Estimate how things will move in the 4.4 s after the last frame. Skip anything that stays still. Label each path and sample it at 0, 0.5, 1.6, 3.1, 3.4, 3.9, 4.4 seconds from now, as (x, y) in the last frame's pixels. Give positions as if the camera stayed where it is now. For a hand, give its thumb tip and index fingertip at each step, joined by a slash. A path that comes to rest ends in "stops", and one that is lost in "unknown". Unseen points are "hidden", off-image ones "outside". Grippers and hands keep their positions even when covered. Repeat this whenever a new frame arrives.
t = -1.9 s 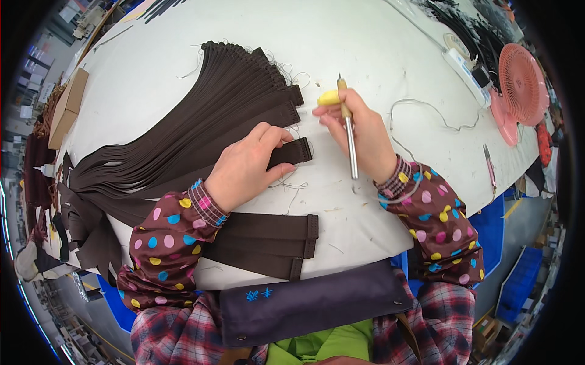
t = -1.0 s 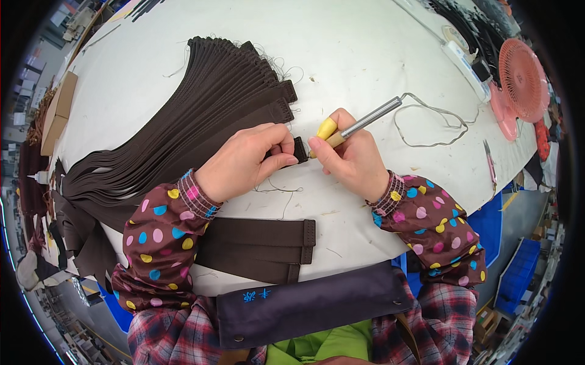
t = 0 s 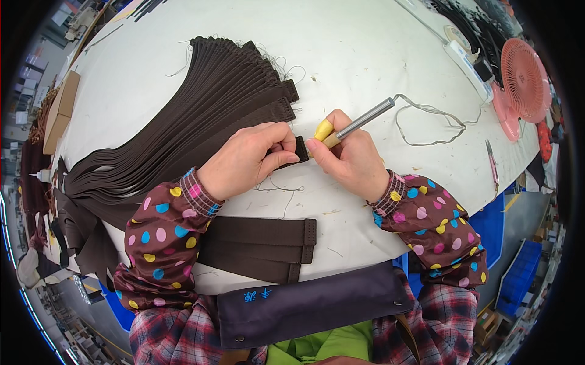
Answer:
corded soldering iron: (352, 127) (358, 127) (349, 128) (352, 114) (347, 113) (344, 117) hidden
right hand: (308, 145)/(326, 139) (310, 142)/(325, 138) (307, 144)/(321, 139) (305, 125)/(322, 123) (302, 126)/(319, 124) (300, 130)/(318, 125) unknown

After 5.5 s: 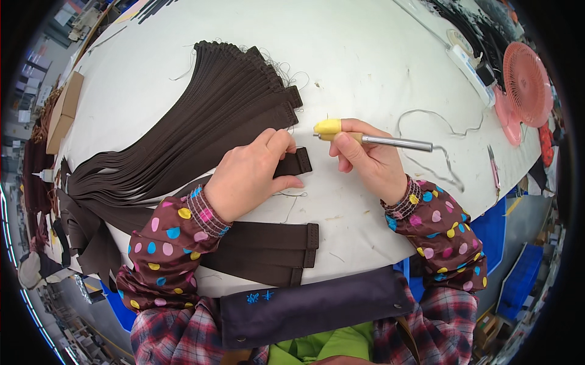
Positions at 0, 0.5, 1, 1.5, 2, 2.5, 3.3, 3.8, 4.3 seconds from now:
corded soldering iron: (373, 140) (363, 146) (357, 147) (363, 144) (362, 144) (359, 144) (356, 137) (352, 137) (350, 137)
dark brown webbing strap: (291, 164) (301, 162) (302, 162) (302, 162) (292, 171) (290, 171) (291, 164) stops
left hand: (294, 176)/(287, 152) (296, 171)/(288, 162) (297, 169)/(287, 161) (297, 164)/(292, 155) (301, 164)/(298, 157) (300, 163)/(295, 155) (293, 142)/(285, 142) stops
right hand: (337, 136)/(325, 124) (320, 157)/(332, 151) (315, 160)/(327, 154) (320, 153)/(332, 149) (317, 156)/(331, 152) (316, 156)/(330, 151) (313, 144)/(327, 140) stops

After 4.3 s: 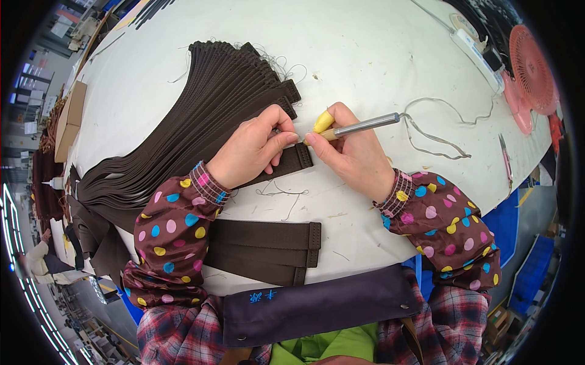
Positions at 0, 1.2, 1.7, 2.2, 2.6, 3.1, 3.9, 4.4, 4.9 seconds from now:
corded soldering iron: (351, 130) (354, 127) (357, 126) (375, 115) (370, 125) (363, 126) (360, 127) stops
dark brown webbing strap: (290, 161) (292, 160) (292, 160) (265, 210) stops
dark brown webbing strap: (245, 119) (245, 119) (245, 119) (278, 116) (293, 145) (299, 141) stops
left hand: (294, 136)/(285, 137) (294, 131)/(286, 132) (294, 139)/(286, 137) (278, 136)/(276, 111) (297, 156)/(291, 136) (292, 148)/(287, 141) (290, 146)/(286, 140) stops
right hand: (309, 137)/(326, 131) (313, 135)/(328, 130) (316, 132)/(331, 129) (330, 117)/(343, 116) (323, 129)/(337, 128) (318, 131)/(331, 132) (317, 134)/(331, 132) stops

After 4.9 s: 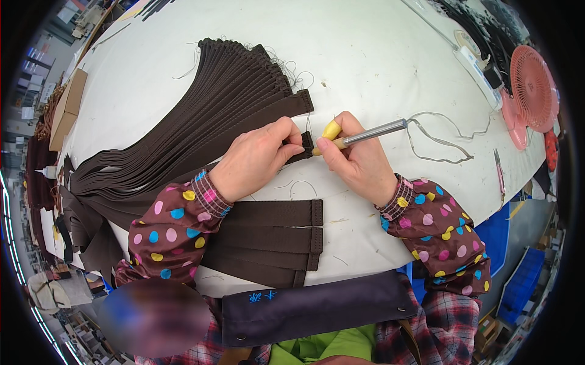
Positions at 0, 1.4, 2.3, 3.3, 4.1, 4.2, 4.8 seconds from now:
corded soldering iron: (360, 137) (369, 127) (366, 131) (363, 132) (360, 131) stops
dark brown webbing strap: (306, 146) (306, 159) (301, 155) (302, 161) stops
right hand: (318, 143)/(333, 140) (325, 125)/(336, 127) (321, 133)/(335, 133) (320, 133)/(333, 134) (318, 133)/(332, 134) stops

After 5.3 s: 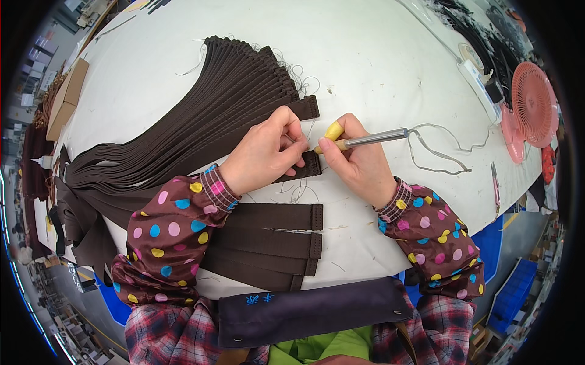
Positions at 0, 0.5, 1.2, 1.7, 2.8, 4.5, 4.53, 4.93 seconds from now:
corded soldering iron: (360, 141) (392, 139) (391, 158) (388, 167) (377, 167) (379, 159) (377, 159) (368, 154)
left hand: (307, 143)/(295, 139) (299, 175)/(286, 151) (315, 197)/(305, 163) (304, 181)/(298, 173) (306, 183)/(304, 172) (309, 157)/(301, 154) (309, 156)/(300, 153) (308, 150)/(301, 150)
right hand: (320, 143)/(334, 143) (349, 131)/(359, 134) (348, 155)/(358, 155) (344, 166)/(356, 163) (333, 170)/(348, 167) (334, 160)/(348, 159) (334, 158)/(348, 157) (326, 155)/(341, 152)

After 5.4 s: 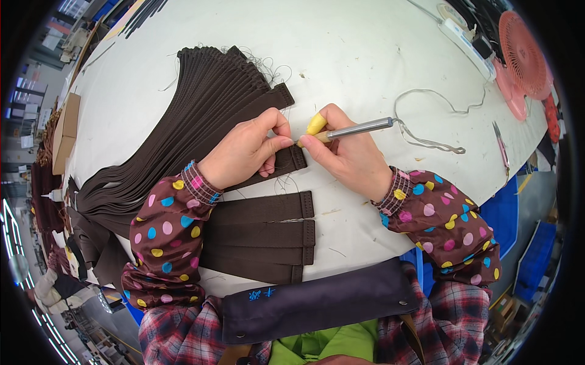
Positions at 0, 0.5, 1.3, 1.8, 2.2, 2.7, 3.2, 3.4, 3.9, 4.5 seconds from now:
corded soldering iron: (346, 132) (361, 129) (349, 128) (350, 128) (363, 120) (371, 119) (375, 124) (376, 120) (366, 127) (363, 128)
dark brown webbing strap: (288, 163) (289, 166) (288, 160) (285, 160) (280, 155) (284, 233) (262, 221) stops
dark brown webbing strap: (238, 117) (238, 117) (238, 117) (238, 117) (238, 117) (238, 117) (291, 143) (295, 151) (307, 147) (307, 148)
right hand: (302, 140)/(321, 132) (315, 135)/(331, 130) (307, 136)/(325, 129) (306, 135)/(325, 130) (318, 119)/(331, 116) (325, 116)/(335, 113) (331, 119)/(341, 117) (329, 120)/(340, 121) (324, 135)/(335, 135) (320, 138)/(334, 137)

